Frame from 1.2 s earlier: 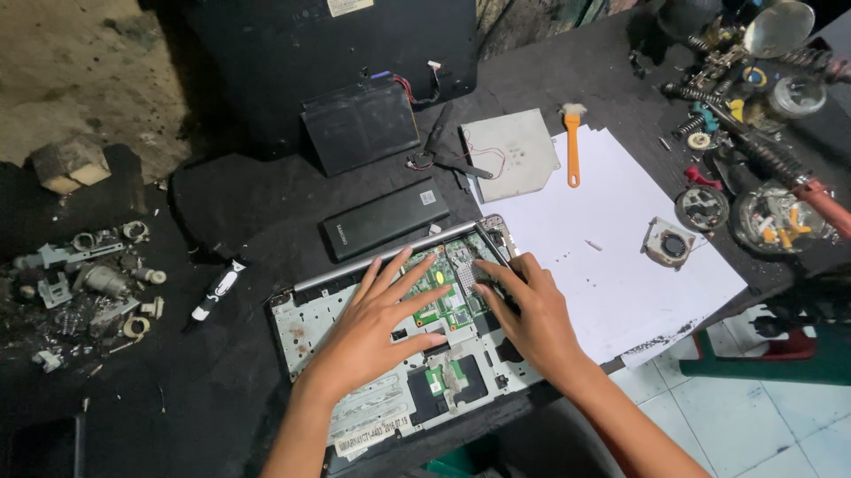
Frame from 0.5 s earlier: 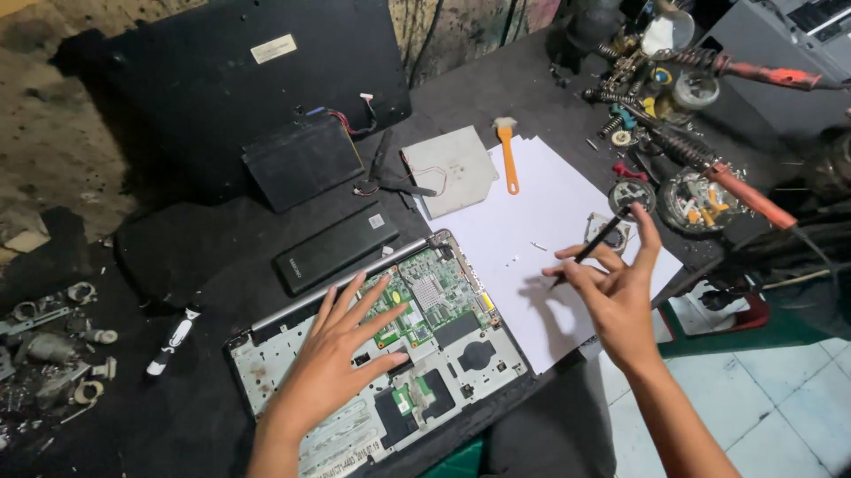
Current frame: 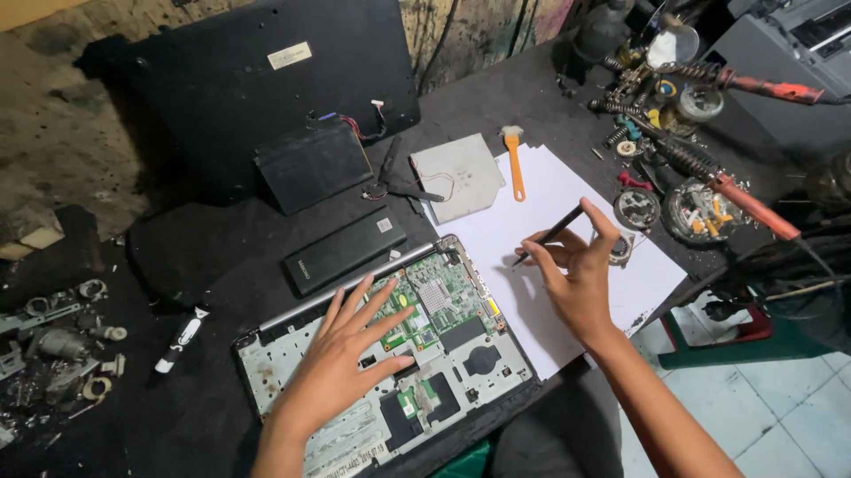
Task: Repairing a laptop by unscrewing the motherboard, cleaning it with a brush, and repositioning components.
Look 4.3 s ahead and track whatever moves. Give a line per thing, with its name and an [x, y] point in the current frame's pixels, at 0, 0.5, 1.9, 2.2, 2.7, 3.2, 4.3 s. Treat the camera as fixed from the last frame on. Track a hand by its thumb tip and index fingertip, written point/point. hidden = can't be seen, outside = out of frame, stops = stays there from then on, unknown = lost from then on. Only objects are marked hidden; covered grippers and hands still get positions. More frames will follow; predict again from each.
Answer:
thin black screwdriver: [548, 235] [552, 236] [447, 239] [448, 239] [449, 240] [449, 240] [416, 267]
right hand: [527, 250]/[579, 206] [532, 247]/[589, 201] [437, 247]/[476, 198] [437, 247]/[477, 200] [443, 248]/[481, 199] [443, 245]/[482, 198] [412, 286]/[428, 249]

